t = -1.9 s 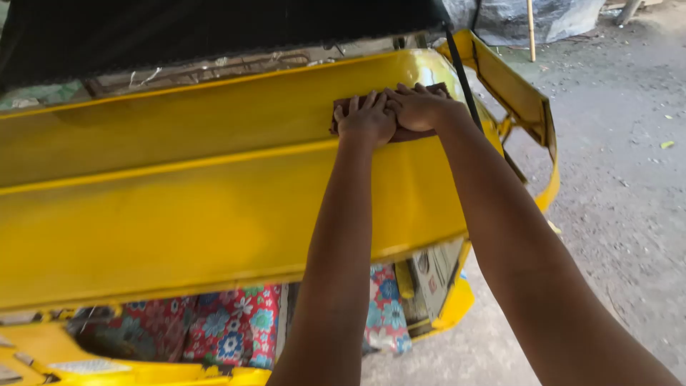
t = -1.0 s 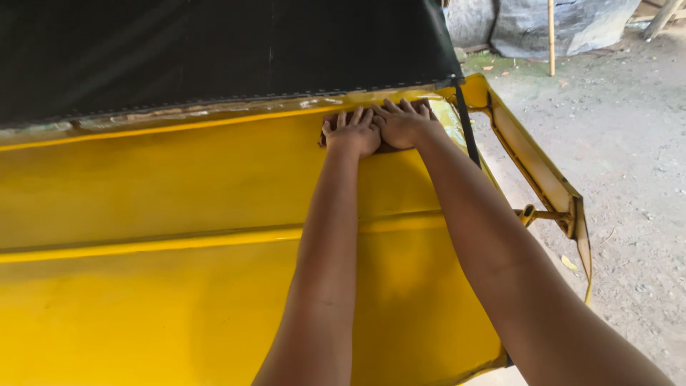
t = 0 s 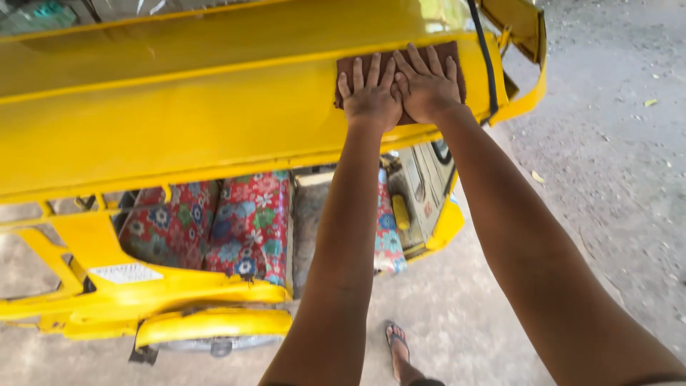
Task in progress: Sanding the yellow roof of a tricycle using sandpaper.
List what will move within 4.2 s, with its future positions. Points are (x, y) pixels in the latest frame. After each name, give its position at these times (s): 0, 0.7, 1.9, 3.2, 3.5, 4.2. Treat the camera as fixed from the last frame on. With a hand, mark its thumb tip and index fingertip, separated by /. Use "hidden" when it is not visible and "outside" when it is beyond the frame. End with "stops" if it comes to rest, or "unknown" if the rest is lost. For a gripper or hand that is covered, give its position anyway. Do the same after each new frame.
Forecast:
reddish-brown sandpaper sheet: (400, 85) (406, 105) (378, 16) (413, 107) (415, 113) (415, 65)
left hand: (394, 89)/(391, 59) (401, 109)/(398, 78) (372, 13)/outside (410, 114)/(409, 84) (411, 120)/(409, 89) (412, 66)/(408, 39)
right hand: (398, 77)/(398, 51) (404, 99)/(403, 72) (377, 14)/(373, 1) (413, 106)/(414, 77) (416, 115)/(415, 84) (414, 60)/(413, 35)

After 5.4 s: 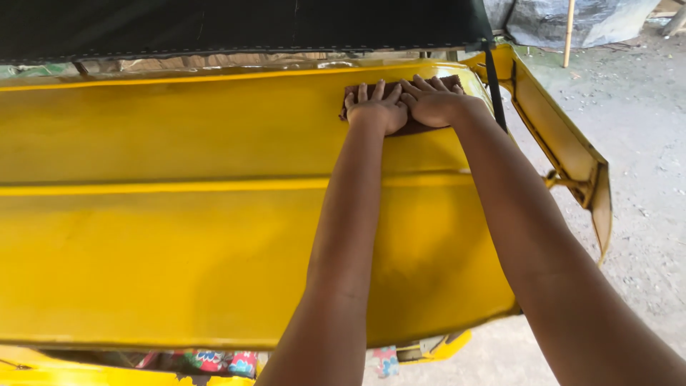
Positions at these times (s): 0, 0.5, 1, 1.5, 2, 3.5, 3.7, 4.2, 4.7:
reddish-brown sandpaper sheet: (404, 105) (420, 166) (424, 263) (428, 255) (420, 150) (422, 198) (420, 254) (422, 274) (417, 160)
left hand: (402, 106)/(400, 84) (415, 173)/(412, 137) (419, 282)/(417, 232) (421, 265)/(419, 216) (416, 146)/(409, 119) (414, 207)/(413, 166) (414, 264)/(414, 217) (415, 285)/(415, 234) (414, 160)/(408, 129)
right hand: (407, 103)/(401, 82) (423, 163)/(412, 137) (426, 278)/(428, 225) (427, 258)/(430, 211) (424, 144)/(418, 113) (422, 199)/(421, 157) (420, 261)/(423, 211) (419, 281)/(426, 227) (416, 161)/(410, 129)

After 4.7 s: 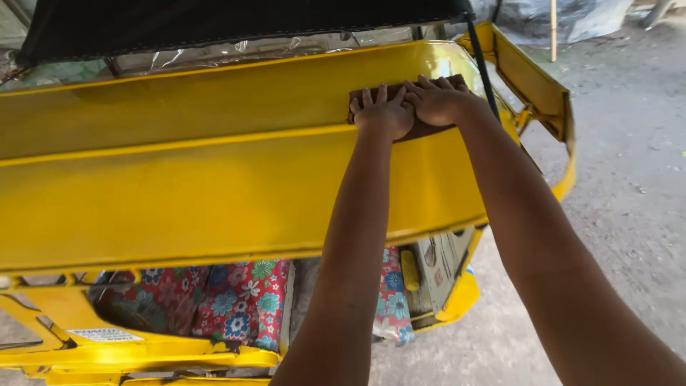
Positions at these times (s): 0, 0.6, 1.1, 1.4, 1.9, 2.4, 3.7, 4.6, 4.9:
reddish-brown sandpaper sheet: (411, 107) (399, 69) (408, 90) (412, 123) (404, 189) (404, 150) (402, 88) (398, 205) (404, 198)
left hand: (408, 104)/(402, 84) (398, 69)/(394, 54) (407, 90)/(403, 72) (407, 126)/(404, 100) (402, 201)/(400, 164) (401, 157)/(397, 128) (399, 89)/(399, 70) (391, 220)/(393, 183) (398, 212)/(400, 176)
right hand: (409, 106)/(404, 85) (400, 65)/(395, 50) (407, 88)/(404, 68) (411, 119)/(410, 96) (403, 191)/(407, 156) (403, 147)/(405, 118) (403, 87)/(394, 77) (389, 216)/(401, 174) (399, 203)/(408, 165)

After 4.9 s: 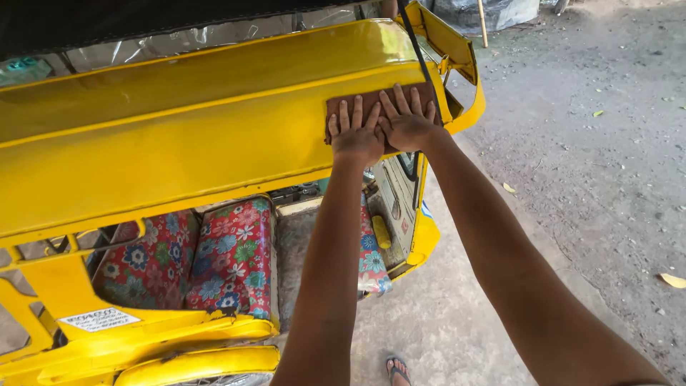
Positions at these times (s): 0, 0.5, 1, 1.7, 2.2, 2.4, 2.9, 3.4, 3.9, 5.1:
reddish-brown sandpaper sheet: (382, 119) (371, 68) (367, 46) (369, 66) (358, 120) (354, 125) (327, 85) (313, 69) (302, 90) (233, 101)
left hand: (379, 130)/(377, 104) (370, 65)/(366, 51) (365, 44)/(362, 33) (367, 66)/(363, 53) (356, 137)/(351, 108) (352, 140)/(347, 113) (324, 88)/(320, 70) (309, 69)/(305, 56) (296, 92)/(293, 77) (226, 100)/(227, 86)
right hand: (379, 121)/(382, 93) (373, 68)/(367, 58) (368, 45)/(362, 36) (370, 71)/(363, 58) (357, 125)/(358, 97) (353, 131)/(354, 100) (323, 79)/(325, 62) (310, 64)/(310, 47) (296, 86)/(296, 69) (223, 97)/(226, 79)

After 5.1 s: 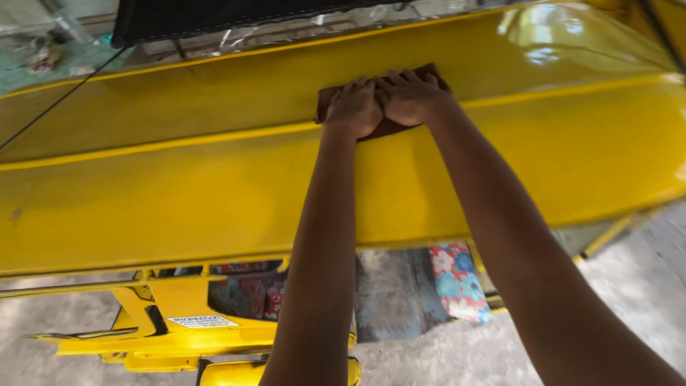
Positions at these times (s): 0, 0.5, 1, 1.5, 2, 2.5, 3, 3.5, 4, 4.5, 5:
reddish-brown sandpaper sheet: (382, 102) (367, 75) (353, 120) (301, 209) (283, 160) (287, 106) (272, 121) (199, 215) (182, 230) (195, 151) (198, 133)
left hand: (375, 100)/(371, 81) (361, 76)/(358, 56) (348, 121)/(346, 98) (292, 219)/(293, 182) (274, 162)/(274, 132) (279, 106)/(282, 83) (265, 122)/(270, 99) (190, 224)/(194, 189) (173, 238)/(175, 203) (181, 153)/(191, 127) (186, 138)/(195, 113)
right hand: (378, 99)/(377, 75) (366, 75)/(364, 53) (348, 119)/(351, 96) (292, 219)/(300, 178) (273, 162)/(281, 130) (283, 105)/(285, 79) (266, 124)/(270, 95) (188, 223)/(199, 186) (171, 237)/(182, 200) (184, 149)/(196, 125) (189, 133)/(197, 109)

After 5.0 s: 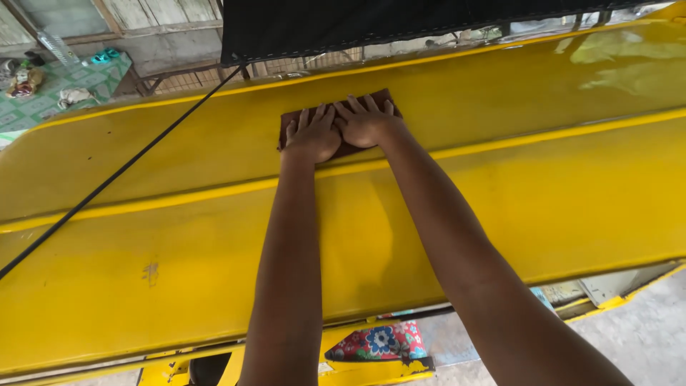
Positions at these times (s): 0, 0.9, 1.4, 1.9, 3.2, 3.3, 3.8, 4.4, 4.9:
reddish-brown sandpaper sheet: (340, 125) (308, 234) (281, 224) (270, 163) (170, 278) (160, 288) (175, 258) (242, 145) (251, 151)
left hand: (333, 130)/(331, 105) (301, 245)/(299, 206) (274, 234)/(273, 197) (260, 168)/(260, 141) (156, 292)/(153, 251) (148, 303)/(142, 263) (162, 269)/(163, 233) (236, 149)/(235, 125) (246, 156)/(246, 129)
right hand: (339, 124)/(337, 100) (300, 243)/(308, 203) (275, 232)/(282, 191) (262, 164)/(264, 137) (160, 286)/(164, 243) (149, 298)/(152, 255) (165, 267)/(171, 229) (235, 143)/(237, 118) (244, 156)/(248, 126)

